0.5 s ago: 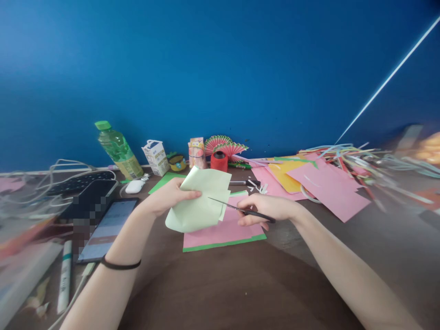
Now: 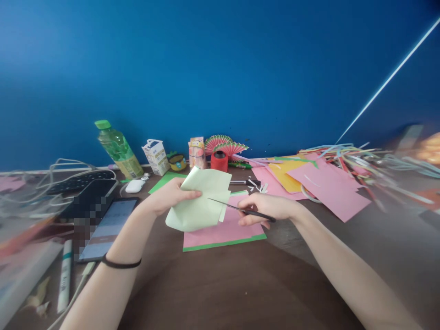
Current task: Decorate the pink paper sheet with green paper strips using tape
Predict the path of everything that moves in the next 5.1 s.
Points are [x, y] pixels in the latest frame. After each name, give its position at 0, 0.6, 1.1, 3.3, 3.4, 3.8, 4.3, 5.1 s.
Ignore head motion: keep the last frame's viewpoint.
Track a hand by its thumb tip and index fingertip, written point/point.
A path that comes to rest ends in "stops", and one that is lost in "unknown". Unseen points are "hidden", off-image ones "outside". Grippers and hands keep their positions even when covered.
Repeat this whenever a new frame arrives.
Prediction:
light green paper sheet: [199, 200] [201, 198] [188, 184] hidden hidden [177, 178] stops
black scissors: [244, 211] [244, 210] [247, 207] [233, 197] stops
pink sheet with green border: [225, 228] [225, 228] [225, 228] [225, 228] [225, 228] [223, 221] stops
short light green strip: hidden [222, 212] hidden [244, 194] [248, 197] [254, 205] [253, 223] [261, 193]
left hand: [204, 194]/[203, 193] [204, 193]/[202, 193] [190, 180]/[186, 178] unknown
right hand: [239, 226]/[253, 219] [237, 224]/[254, 219] [240, 221]/[251, 219] [247, 192]/[247, 195] [251, 195]/[251, 197] [256, 201]/[257, 205] [253, 215]/[258, 219] [261, 191]/[264, 196]

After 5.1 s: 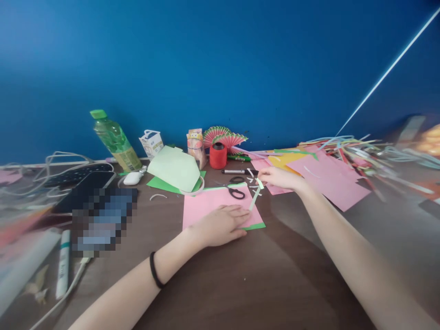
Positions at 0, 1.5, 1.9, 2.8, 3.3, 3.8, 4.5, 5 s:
pink sheet with green border: [220, 206] [221, 209] [220, 202] [221, 192] stops
short light green strip: [260, 183] [238, 213] [240, 199] [239, 188] [237, 217] [246, 194] [243, 188] [257, 187]
long light green strip: hidden [222, 207] [225, 201] [225, 192] [229, 196] [233, 201] [259, 225] [254, 229]
left hand: [246, 233]/[254, 218] [215, 206]/[222, 193] [213, 200]/[217, 187] [208, 193]/[209, 184] [211, 198]/[215, 185] [219, 200]/[217, 196] [230, 210]/[228, 215] [224, 223]/[224, 220]
right hand: [260, 181]/[262, 186] [238, 207]/[236, 212] [240, 195]/[241, 200] [240, 184]/[237, 187] [234, 211]/[241, 219] [243, 190]/[240, 193] [242, 184]/[236, 181] [252, 185]/[256, 188]

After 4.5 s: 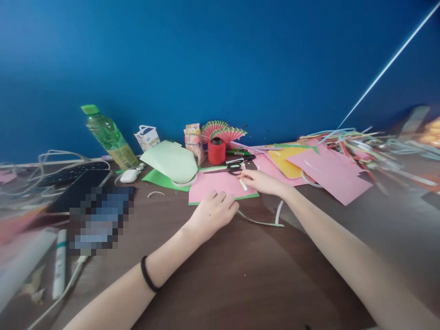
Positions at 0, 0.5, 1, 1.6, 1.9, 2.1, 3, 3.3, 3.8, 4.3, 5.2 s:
light green paper sheet: [170, 162] [170, 162] [170, 162] [170, 162] [170, 162] [170, 162] [170, 162] [170, 162] [170, 162] [170, 162] [171, 144]
short light green strip: [243, 184] [256, 183] [293, 197] [219, 183] [208, 189] [203, 215] [202, 217] stops
long light green strip: [258, 221] [254, 226] [249, 219] [242, 216] [242, 216] [242, 216] [229, 214] [228, 213] [227, 212] [233, 210] [233, 210]
white tape roll: [184, 181] [184, 181] [184, 181] [184, 181] [184, 181] [184, 181] [184, 181] [184, 181] [184, 181] [184, 181] [181, 172]
left hand: [229, 207]/[228, 211] [223, 219]/[223, 216] [252, 242]/[243, 217] [215, 183]/[214, 187] [210, 194]/[206, 198] [200, 214]/[200, 218] [202, 218]/[190, 219] [203, 216]/[189, 217] [203, 214]/[190, 215] [177, 184]/[178, 185] [180, 172]/[178, 174]
right hand: [242, 179]/[235, 177] [252, 181]/[256, 183] [287, 194]/[291, 197] [222, 180]/[222, 184] [212, 188]/[214, 192] [220, 216]/[230, 212] [211, 216]/[224, 210] [211, 216]/[224, 210] [211, 212]/[225, 208] [220, 193]/[229, 196] [223, 190]/[232, 194]

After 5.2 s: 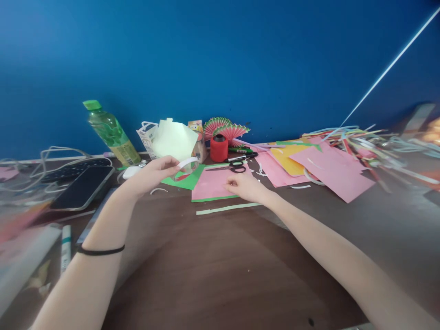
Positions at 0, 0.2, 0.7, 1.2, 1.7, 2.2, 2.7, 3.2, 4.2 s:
light green paper sheet: [175, 140] [178, 152] [179, 160] stops
white tape roll: [186, 168] [187, 168] [194, 172] [211, 184] [212, 180] [216, 183] [217, 183] [214, 178] [215, 179]
left hand: [183, 168]/[180, 171] [183, 164]/[182, 169] [185, 165]/[186, 170] [210, 186]/[214, 193] [216, 185]/[215, 189] [223, 189]/[222, 189] [226, 188]/[223, 185] [226, 188]/[221, 180] [219, 182]/[219, 182]
right hand: [226, 187]/[234, 191] [225, 187]/[235, 191] [224, 181]/[229, 185] [222, 180]/[223, 184] [226, 176]/[213, 168] [223, 175]/[220, 175] [228, 170]/[221, 162] [220, 181]/[217, 179] [219, 181]/[220, 181]

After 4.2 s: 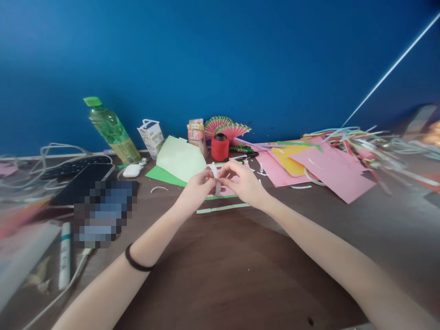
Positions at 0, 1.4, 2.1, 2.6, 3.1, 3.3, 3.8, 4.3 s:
left hand: [220, 181]/[220, 181] [219, 182]/[219, 181] [220, 177]/[219, 178] [221, 180]/[220, 177] [217, 178]/[218, 176] [219, 179]/[219, 176] [218, 181]/[219, 173] [218, 178]/[220, 172]

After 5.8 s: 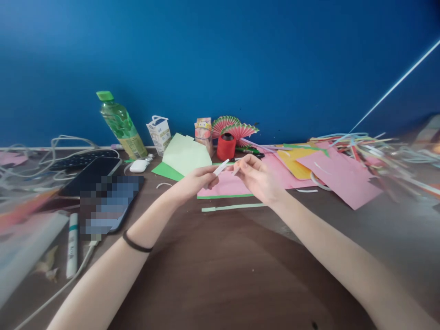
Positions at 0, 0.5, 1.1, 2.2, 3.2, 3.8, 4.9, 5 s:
white tape roll: [217, 174] [188, 187] hidden [187, 182] stops
small white tape piece: [230, 169] [218, 183] [213, 191] [212, 207] stops
left hand: [217, 178]/[226, 180] [198, 183]/[202, 182] [207, 193]/[206, 200] [206, 207]/[205, 214] stops
right hand: [239, 165]/[242, 170] [225, 183]/[223, 182] [230, 182]/[225, 181] [226, 194]/[225, 198] [225, 194]/[225, 199] [224, 194]/[225, 199] [214, 206]/[221, 204] [214, 206]/[221, 204]

